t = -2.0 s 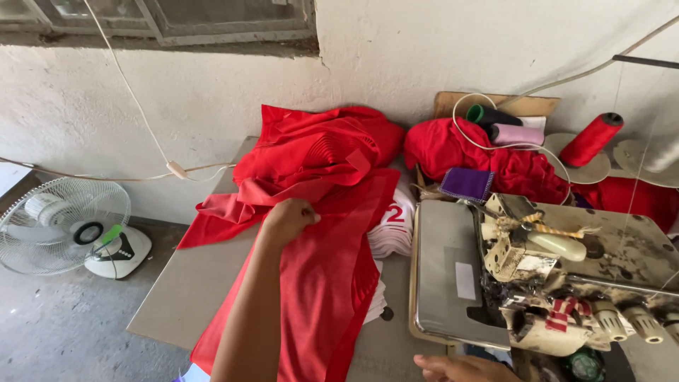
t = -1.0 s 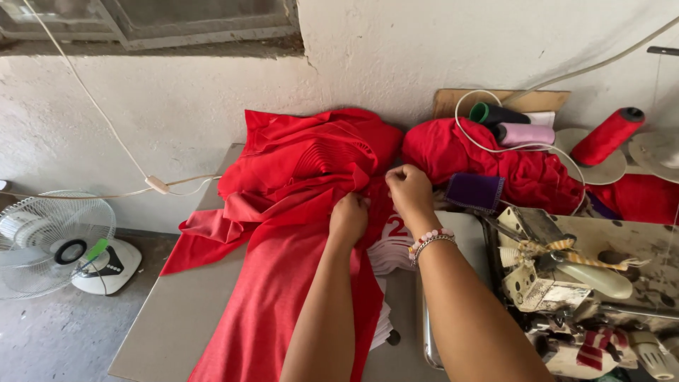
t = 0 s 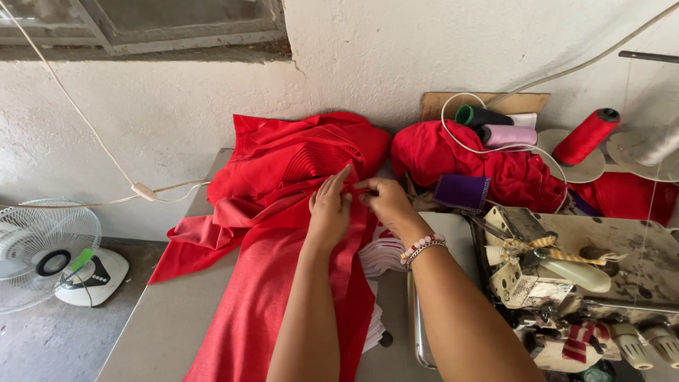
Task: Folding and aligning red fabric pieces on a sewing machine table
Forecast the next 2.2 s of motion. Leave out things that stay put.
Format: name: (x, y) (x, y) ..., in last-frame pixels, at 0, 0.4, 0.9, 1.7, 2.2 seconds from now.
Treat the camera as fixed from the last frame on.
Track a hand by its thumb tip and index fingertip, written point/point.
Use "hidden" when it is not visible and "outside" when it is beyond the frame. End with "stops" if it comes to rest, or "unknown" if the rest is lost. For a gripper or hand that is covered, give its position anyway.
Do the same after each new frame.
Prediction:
long red fabric panel: (271, 286) (272, 283) (274, 280) (269, 286) (272, 311)
left hand: (347, 198)/(348, 168) (345, 195)/(354, 188) (341, 182)/(336, 182) (340, 187)/(339, 183) (243, 134)/(255, 135)
right hand: (355, 195)/(351, 187) (356, 198)/(350, 189) (345, 195)/(343, 188) (346, 191)/(345, 183) (303, 220)/(306, 212)

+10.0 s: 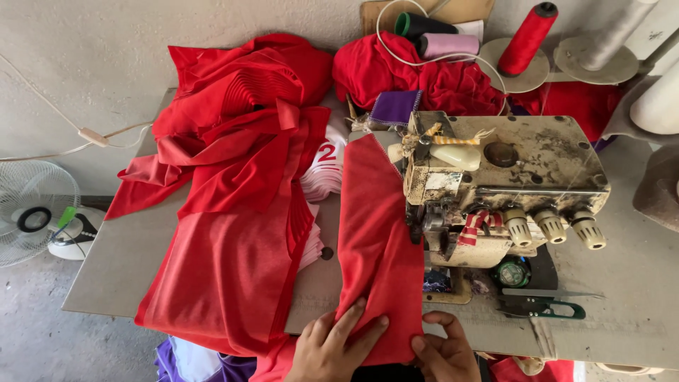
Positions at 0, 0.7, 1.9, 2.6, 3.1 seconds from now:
long red fabric panel: (380, 255) (370, 222) (380, 299) (481, 336) (383, 321)
left hand: (359, 336)/(385, 319) (426, 329)/(405, 255) (433, 342)/(417, 297) (345, 364)/(359, 340) (398, 342)/(390, 328)
right hand: (418, 335)/(426, 320) (417, 282)/(419, 267) (429, 283)/(412, 288) (454, 320)/(445, 301) (401, 320)/(413, 311)

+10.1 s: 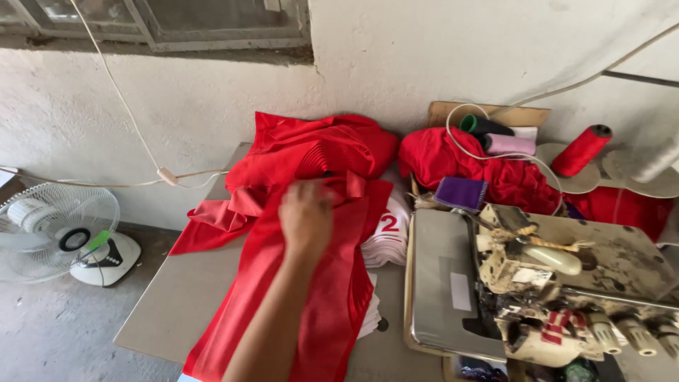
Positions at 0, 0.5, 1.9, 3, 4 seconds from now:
long red fabric panel: (286, 281) (284, 283) (289, 272) (287, 264) (279, 267)
left hand: (329, 194)/(317, 182) (365, 200)/(351, 201) (355, 192)/(354, 194) (353, 201)/(345, 161) (339, 174)/(337, 183)

